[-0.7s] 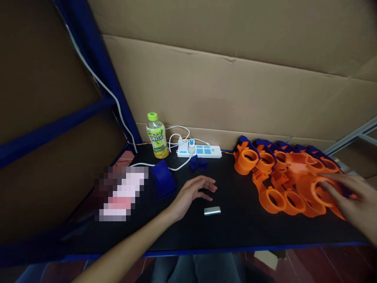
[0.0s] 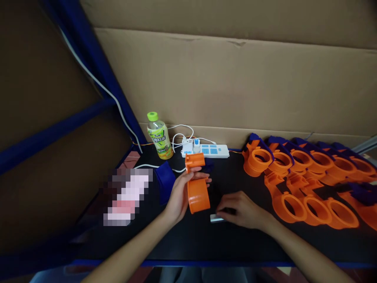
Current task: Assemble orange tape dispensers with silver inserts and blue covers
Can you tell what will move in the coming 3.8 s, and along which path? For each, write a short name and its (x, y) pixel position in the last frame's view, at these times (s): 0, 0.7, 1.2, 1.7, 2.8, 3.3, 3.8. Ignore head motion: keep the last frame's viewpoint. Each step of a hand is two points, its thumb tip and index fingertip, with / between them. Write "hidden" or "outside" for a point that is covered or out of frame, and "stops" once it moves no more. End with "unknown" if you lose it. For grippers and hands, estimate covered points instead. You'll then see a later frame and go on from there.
orange tape dispenser body: (197, 187) (198, 191) (199, 194) (201, 193) (201, 207) (201, 209) (202, 215)
silver blade insert: hidden hidden (216, 217) (216, 218) (232, 189) (232, 189) (237, 194)
left hand: (194, 173)/(201, 170) (198, 176)/(206, 174) (199, 176)/(208, 176) (201, 177)/(209, 177) (210, 184)/(211, 195) (209, 186)/(209, 197) (217, 195)/(216, 202)
right hand: (218, 216)/(216, 214) (219, 227)/(214, 220) (219, 219)/(219, 220) (218, 224)/(220, 221) (236, 186)/(236, 192) (237, 186)/(236, 191) (237, 192)/(239, 196)

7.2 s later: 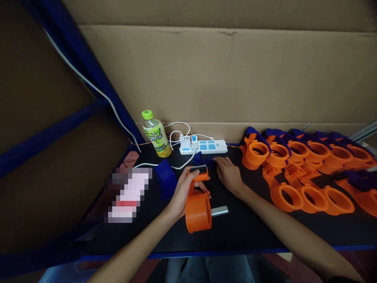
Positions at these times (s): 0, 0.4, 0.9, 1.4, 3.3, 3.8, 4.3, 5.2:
orange tape dispenser body: (198, 204) (198, 204) (198, 204) (199, 205) (205, 198) (189, 214) (194, 219) (201, 188)
small blue end cap: hidden hidden (219, 161) (208, 171) (193, 162) (179, 171) (182, 179) (183, 164)
blue plastic cover: (166, 178) (166, 178) (166, 178) (166, 178) (166, 178) (166, 178) (170, 165) (212, 171)
left hand: (200, 171)/(196, 172) (201, 172)/(197, 173) (200, 171)/(195, 172) (199, 171)/(196, 174) (192, 166)/(206, 171) (177, 177)/(205, 172) (181, 181)/(205, 167) (189, 166)/(192, 159)
right hand: (218, 166)/(213, 159) (217, 166)/(210, 156) (219, 161)/(217, 159) (210, 179)/(209, 174) (209, 167)/(200, 162) unknown

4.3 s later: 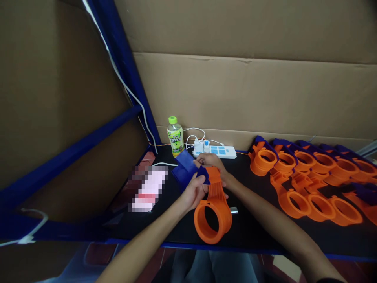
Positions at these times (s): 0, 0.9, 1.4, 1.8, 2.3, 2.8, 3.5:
orange tape dispenser body: (213, 209) (211, 190) (214, 190) (214, 192) (218, 202) (217, 198) (213, 184)
small blue end cap: (203, 175) (201, 163) (205, 167) (207, 168) (215, 179) (216, 187) (200, 167)
blue plastic cover: (187, 164) (225, 172) (223, 173) (222, 174) (230, 189) (230, 194) (216, 169)
left hand: (204, 175)/(220, 167) (207, 165)/(208, 160) (212, 168)/(207, 165) (214, 171)/(208, 165) (223, 184)/(218, 167) (225, 192)/(219, 168) (209, 168)/(206, 164)
right hand: (196, 160)/(199, 163) (231, 181)/(230, 176) (230, 187)/(229, 177) (230, 187)/(228, 177) (231, 181)/(228, 176) (233, 181)/(229, 177) (227, 206)/(235, 178)

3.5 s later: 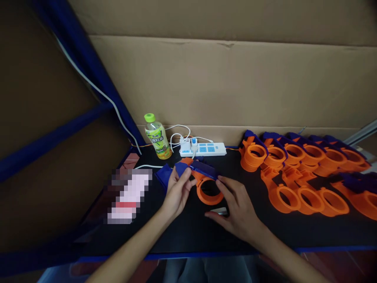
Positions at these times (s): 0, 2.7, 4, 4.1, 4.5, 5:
orange tape dispenser body: (203, 182) (341, 196) stops
orange tape dispenser body: (329, 199) (329, 199) (196, 195) (197, 196) (197, 201) (202, 208)
silver blade insert: hidden hidden hidden hidden (215, 208) (227, 178)
blue plastic cover: (204, 169) (342, 181) stops
left hand: (192, 170)/(189, 165) (211, 185)/(216, 189) (197, 169)/(201, 178) (199, 170)/(202, 175) (200, 172)/(204, 171) (206, 175)/(209, 171)
right hand: (212, 210)/(219, 181) (354, 218)/(355, 213) (221, 216)/(213, 215) (221, 209)/(215, 212) (220, 211)/(220, 213) (229, 179)/(230, 183)

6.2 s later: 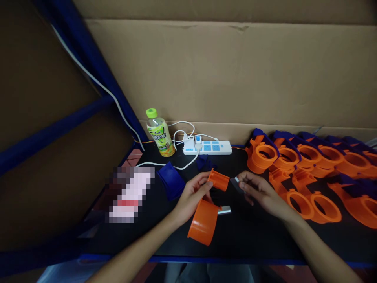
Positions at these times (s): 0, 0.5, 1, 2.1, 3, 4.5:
orange tape dispenser body: (206, 213) (203, 217) (209, 232) (203, 205) (216, 214) (207, 210)
silver blade insert: (236, 184) (233, 187) (229, 190) (210, 166) (219, 173) (211, 171)
black roller: hidden hidden hidden (226, 181) (223, 178) (210, 176)
small blue end cap: (210, 165) (210, 165) (210, 165) (210, 165) (210, 165) (225, 171)
left hand: (213, 181)/(216, 176) (217, 190)/(220, 179) (226, 204)/(229, 199) (204, 174)/(207, 173) (217, 185)/(217, 179) (208, 178)/(209, 179)
right hand: (240, 184)/(238, 187) (235, 188)/(236, 193) (231, 192)/(233, 195) (226, 183)/(222, 178) (232, 183)/(232, 177) (225, 175)/(222, 169)

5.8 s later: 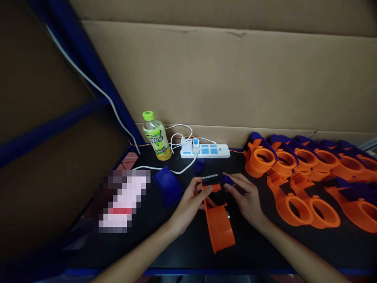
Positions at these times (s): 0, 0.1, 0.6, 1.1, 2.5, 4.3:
orange tape dispenser body: (217, 219) (219, 218) (220, 221) (220, 224) (217, 231) (191, 210)
small blue end cap: (227, 180) (226, 180) (224, 182) (225, 181) (221, 188) (180, 172)
left hand: (213, 185)/(209, 184) (212, 185)/(209, 183) (212, 186)/(210, 180) (213, 188)/(213, 182) (211, 189)/(213, 184) (180, 171)/(201, 178)
right hand: (226, 185)/(223, 176) (226, 187)/(222, 176) (228, 191)/(222, 179) (230, 189)/(225, 179) (229, 204)/(225, 188) unknown

